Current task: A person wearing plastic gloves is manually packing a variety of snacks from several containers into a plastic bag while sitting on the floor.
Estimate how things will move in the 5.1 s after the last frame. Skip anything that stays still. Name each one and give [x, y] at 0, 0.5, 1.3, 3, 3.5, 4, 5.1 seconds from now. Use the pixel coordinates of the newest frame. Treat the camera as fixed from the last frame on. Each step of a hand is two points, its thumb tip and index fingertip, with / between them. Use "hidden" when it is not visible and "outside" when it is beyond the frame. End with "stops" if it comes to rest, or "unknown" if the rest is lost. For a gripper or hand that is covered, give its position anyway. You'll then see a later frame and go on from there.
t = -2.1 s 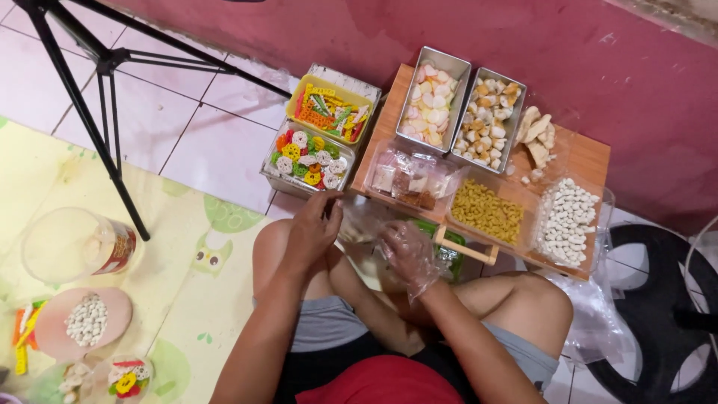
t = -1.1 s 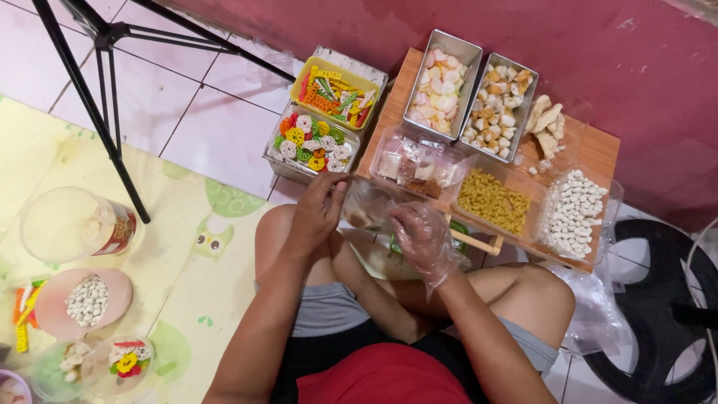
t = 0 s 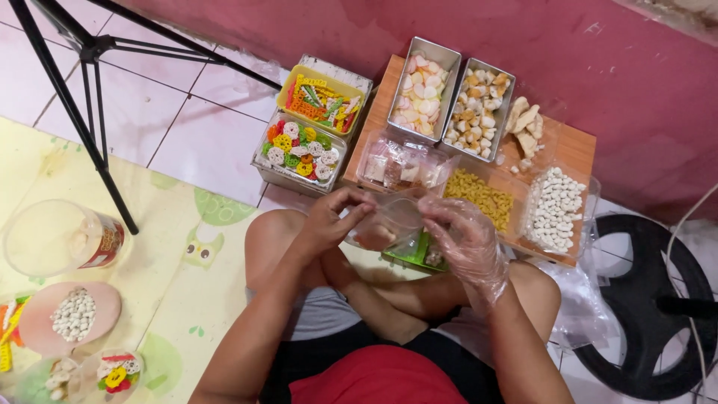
clear plastic bag of mixed snacks: [387, 222] [416, 237] [452, 251] hidden hidden hidden hidden
left hand: [370, 207]/[370, 202] [392, 205]/[394, 198] [423, 216]/[419, 213] [402, 213]/[406, 215] [408, 225]/[407, 229] [404, 236]/[401, 235] [401, 242]/[395, 241]
right hand: [418, 222]/[419, 208] [464, 220]/[463, 218] [514, 229]/[508, 237] unknown

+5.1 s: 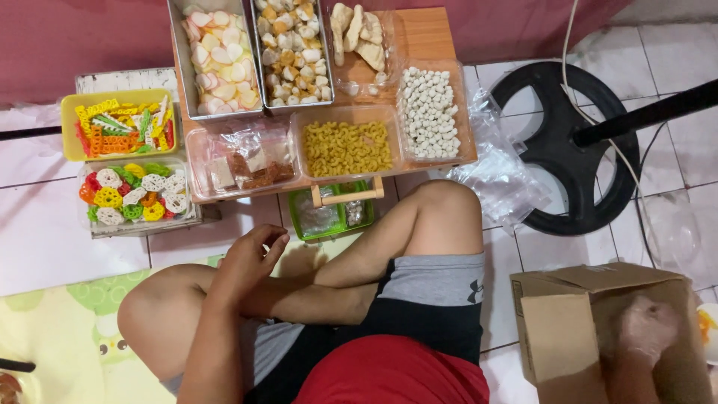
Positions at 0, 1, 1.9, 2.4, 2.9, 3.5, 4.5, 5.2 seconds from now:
clear plastic zip bag: hidden [487, 158] [301, 173] [282, 213] [273, 247] [288, 239] stops
left hand: [287, 238]/[285, 238] [281, 229]/[281, 224] [206, 231]/[235, 206] [190, 217]/[204, 209] [224, 247]/[229, 252] [240, 238]/[249, 223] [255, 240]/[262, 236] [264, 246]/[267, 242]
right hand: [647, 304]/[640, 315] [492, 146]/[494, 148] [389, 176]/[399, 172] [334, 227]/[343, 219] [320, 239]/[331, 227] [329, 220]/[330, 219] [320, 233]/[308, 217] [307, 255]/[303, 251]

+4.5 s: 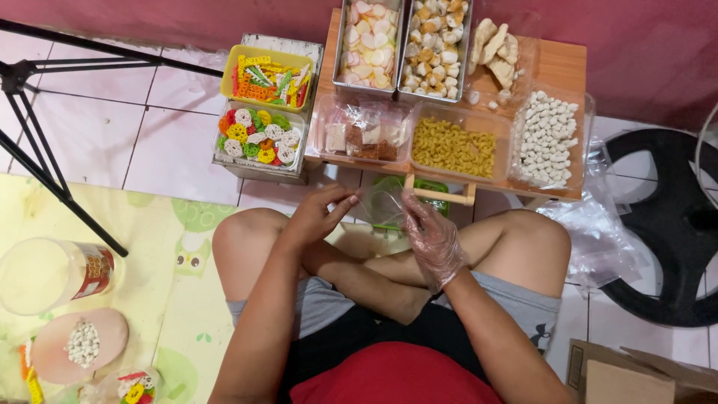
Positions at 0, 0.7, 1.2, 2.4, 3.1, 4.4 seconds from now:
clear plastic zip bag: [379, 209] [379, 210] [357, 224] [223, 184] [183, 170] [185, 167]
left hand: [355, 199]/[360, 198] [358, 209]/[361, 206] [354, 214]/[360, 209] [223, 175]/[266, 160] [151, 166]/[182, 147] [151, 170]/[191, 142]
right hand: [409, 215]/[405, 195] [390, 231]/[389, 226] [356, 233]/[354, 224] [244, 239]/[222, 201] [300, 89]/[287, 79] [175, 96]/[176, 87]

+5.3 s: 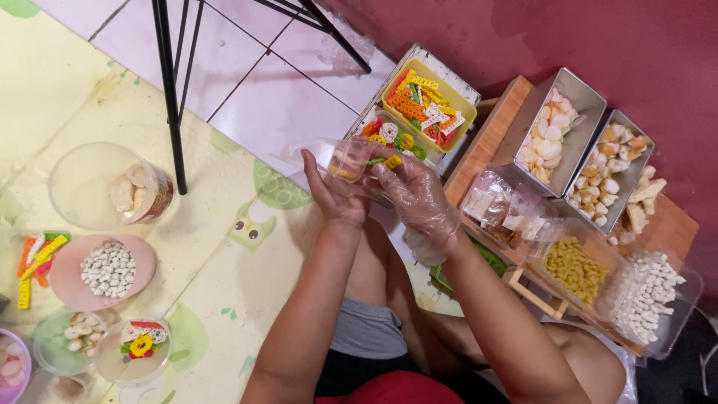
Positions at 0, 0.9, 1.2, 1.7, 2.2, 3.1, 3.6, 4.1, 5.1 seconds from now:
clear plastic zip bag: [329, 164] [331, 162] [328, 161] [326, 160] [328, 161] [328, 160] [328, 160] [329, 160] [349, 180]
green stick cracker: [370, 162] [294, 151] [290, 153] [286, 155] [287, 153] [288, 152] [288, 152] [289, 152] [305, 163]
yellow stick cracker: [392, 163] [442, 132] [444, 107] hidden hidden hidden hidden hidden hidden
colorful flower-shaped crackers: hidden hidden hidden hidden hidden hidden hidden [388, 167] [383, 197]
left hand: [306, 154]/[351, 137] [299, 154]/[340, 139] [294, 155]/[334, 142] [293, 154]/[332, 144] [295, 153]/[333, 145] [296, 151]/[333, 144] [296, 150]/[332, 145] [296, 149]/[333, 145] [321, 164]/[356, 157]
right hand: [372, 165]/[367, 140] [425, 133]/[417, 117] [434, 118]/[454, 91] [389, 177]/[395, 158] [386, 173]/[387, 153] [388, 164]/[385, 152] [385, 170]/[381, 156] [380, 158]/[385, 147] [386, 199]/[389, 177]

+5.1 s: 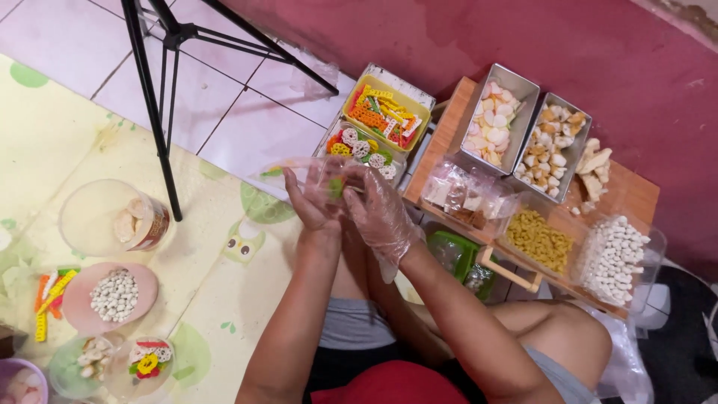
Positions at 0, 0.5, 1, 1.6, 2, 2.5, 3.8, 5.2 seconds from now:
clear plastic zip bag: [309, 180] [376, 222] [463, 275] [446, 247] [434, 232] [435, 229] [437, 230] [442, 238]
green stick cracker: [273, 172] [335, 202] hidden hidden hidden hidden hidden hidden
handful of pastel round crackers: hidden hidden hidden hidden hidden hidden [503, 117] [487, 223]
left hand: [285, 170]/[318, 163] [336, 205]/[388, 190] [431, 275]/[443, 297] [442, 268]/[407, 219] [444, 260]/[404, 199] [447, 257]/[411, 197] [453, 256]/[420, 198] [452, 257]/[427, 203]
right hand: [338, 189]/[338, 170] [405, 275]/[405, 263] [493, 292]/[496, 281] [452, 267]/[452, 256] [499, 158]/[503, 131] [456, 155]/[468, 136] [507, 103]/[502, 99] [481, 211]/[479, 203]

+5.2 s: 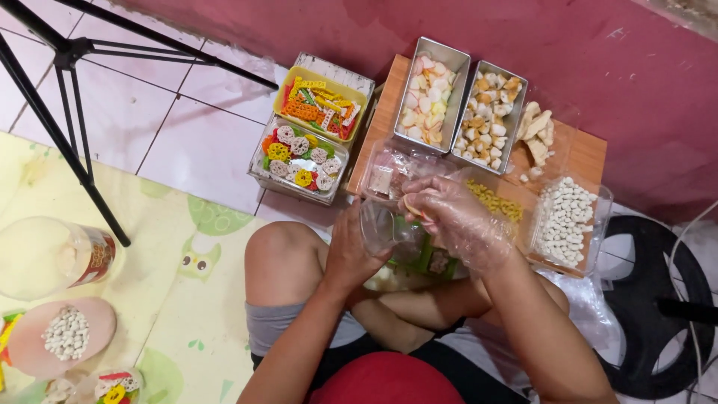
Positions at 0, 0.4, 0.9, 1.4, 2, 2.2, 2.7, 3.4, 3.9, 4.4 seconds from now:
handful of pastel round crackers: [415, 209] [402, 220] [397, 223] [399, 221] [400, 225] [400, 225] [408, 227] [403, 231] hidden hidden
right hand: [406, 198]/[407, 189] [396, 215]/[401, 205] [397, 216]/[395, 203] [395, 216]/[396, 202] [394, 205]/[396, 202] [394, 206]/[394, 201] [396, 197]/[398, 199] [385, 203]/[392, 201] [392, 193]/[396, 195] [397, 200]/[397, 206]

